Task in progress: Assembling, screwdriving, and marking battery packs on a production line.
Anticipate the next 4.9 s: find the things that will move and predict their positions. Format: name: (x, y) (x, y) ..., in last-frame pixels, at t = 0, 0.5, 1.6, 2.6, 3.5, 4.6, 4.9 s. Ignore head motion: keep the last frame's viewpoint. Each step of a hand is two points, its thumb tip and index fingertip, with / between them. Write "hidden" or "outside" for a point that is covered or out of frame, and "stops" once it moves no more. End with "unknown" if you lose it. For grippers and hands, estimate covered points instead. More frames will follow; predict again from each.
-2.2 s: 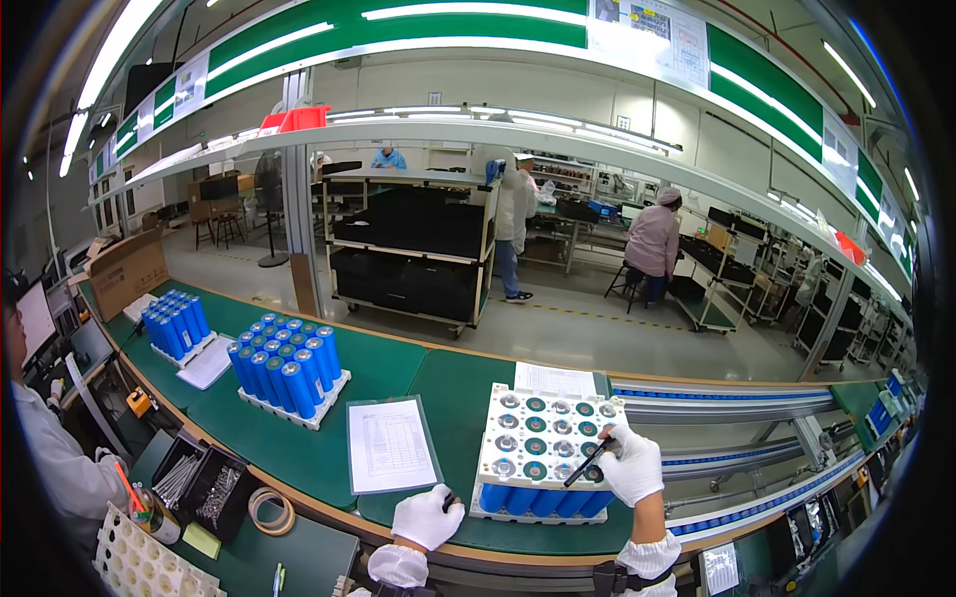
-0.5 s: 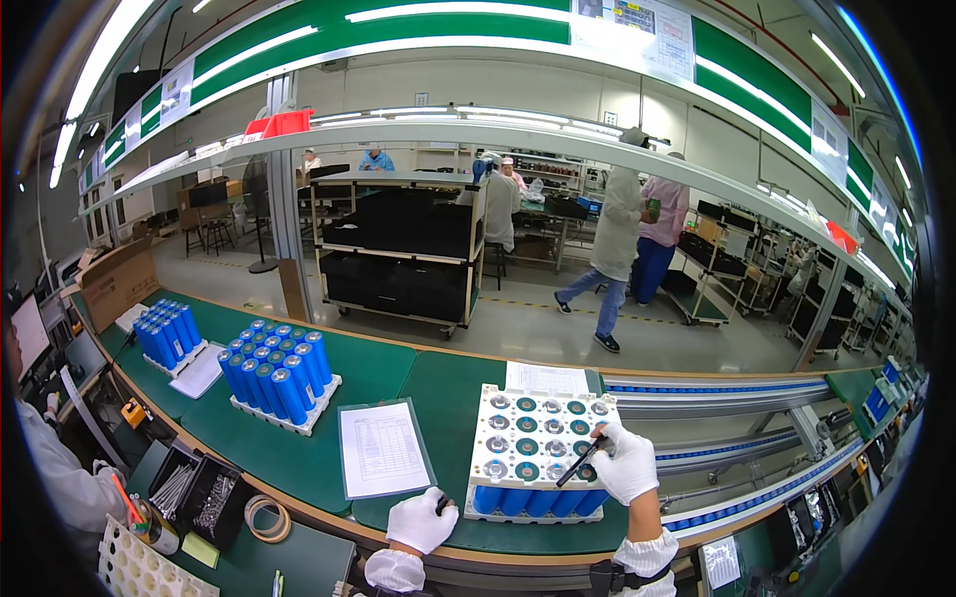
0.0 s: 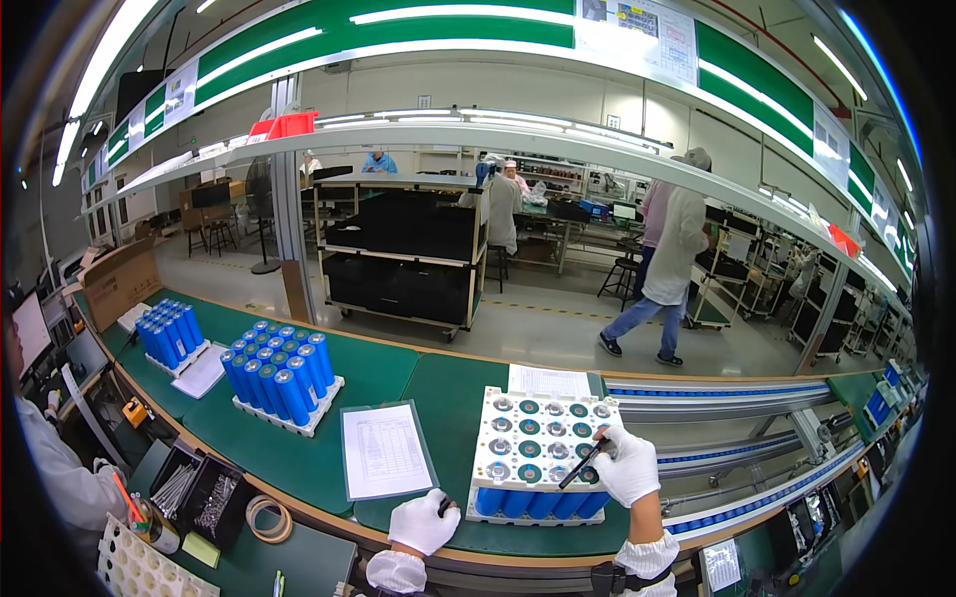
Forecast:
black marker pen: (583, 464) (584, 464) (592, 458) (598, 467) (557, 449) (542, 391) (537, 394)
black marker cap: (443, 506) (444, 507) (452, 501) (426, 496) (443, 511) stops
right hand: (596, 452)/(600, 440) (597, 453)/(601, 440) (606, 451)/(605, 437) (549, 489)/(548, 489) (525, 473)/(522, 465) (526, 418)/(527, 417) (520, 416)/(522, 416)

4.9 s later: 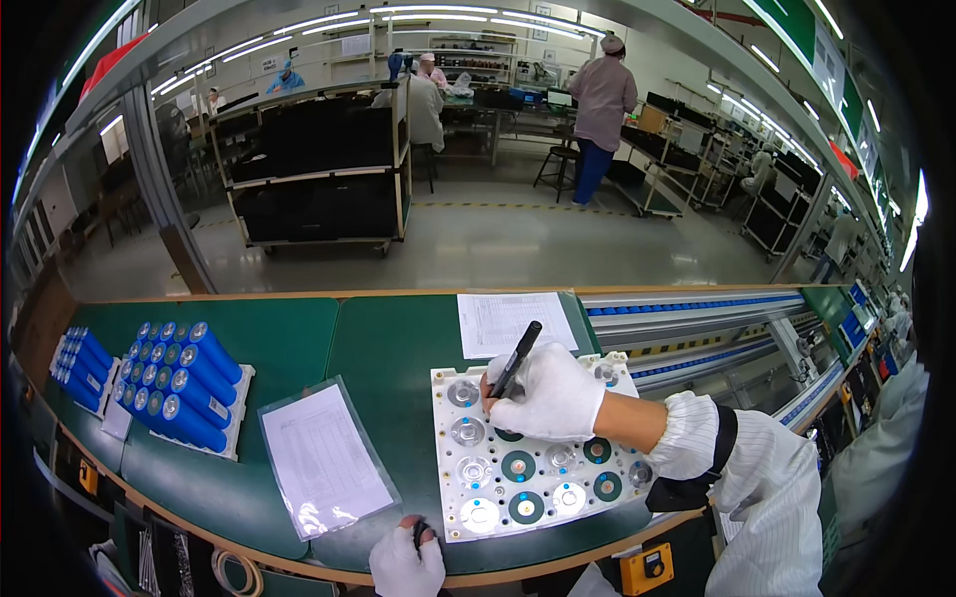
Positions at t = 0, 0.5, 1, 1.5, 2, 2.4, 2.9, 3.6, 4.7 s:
black marker pen: (512, 364) (511, 360) (635, 330) (617, 348) (666, 371) (659, 437) (647, 449) (581, 483) (553, 466)
left hand: (428, 534)/(422, 522) (427, 533)/(421, 523) (422, 535)/(414, 524) (421, 532)/(411, 527) (418, 533)/(410, 528) (416, 537)/(409, 521) (414, 535)/(403, 519) (429, 533)/(422, 525) (433, 533)/(425, 519)
right hand: (493, 405)/(494, 396) (491, 404)/(494, 398) (601, 373)/(599, 369) (596, 389)/(597, 383) (624, 405)/(621, 396) (631, 466)/(627, 454) (627, 468)/(625, 456) (534, 493)/(538, 478) (520, 483)/(525, 474)

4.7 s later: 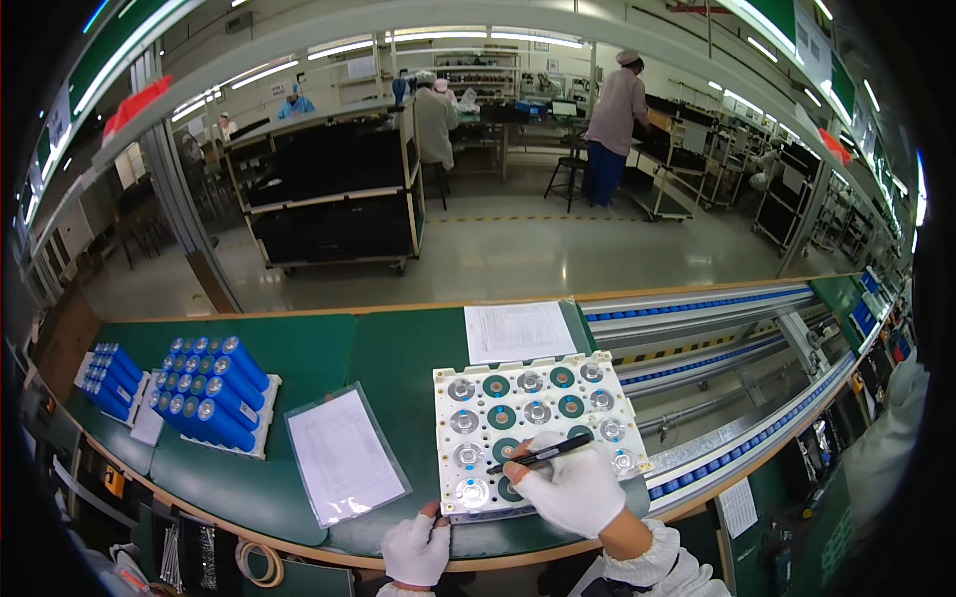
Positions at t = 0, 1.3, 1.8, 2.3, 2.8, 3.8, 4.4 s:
black marker pen: (544, 454) outside outside outside stops
black marker cap: (436, 516) outside hidden hidden hidden hidden hidden
left hand: (442, 522)/(435, 509) outside outside outside outside (488, 561)/(492, 555) (521, 540)/(500, 539)
right hand: (512, 467)/(519, 460) outside outside/(483, 591) outside/(545, 594) (597, 583)/(600, 573) (590, 583)/(585, 585) outside

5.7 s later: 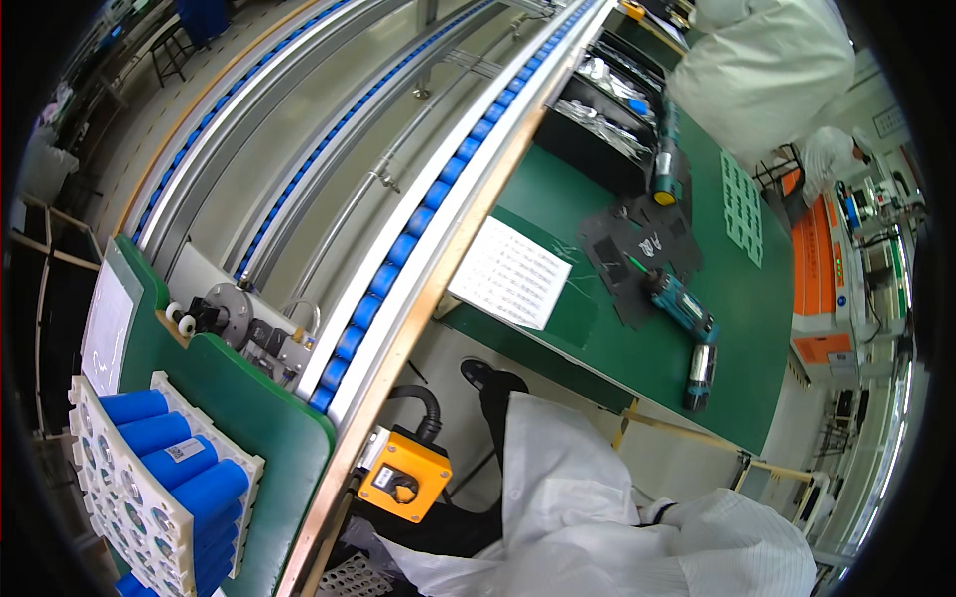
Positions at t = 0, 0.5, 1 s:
left hand: (403, 555)/(405, 560) (449, 555)/(452, 562) (421, 581)/(426, 577)
right hand: (627, 505)/(632, 496) (654, 472)/(657, 471) (580, 386)/(583, 382)

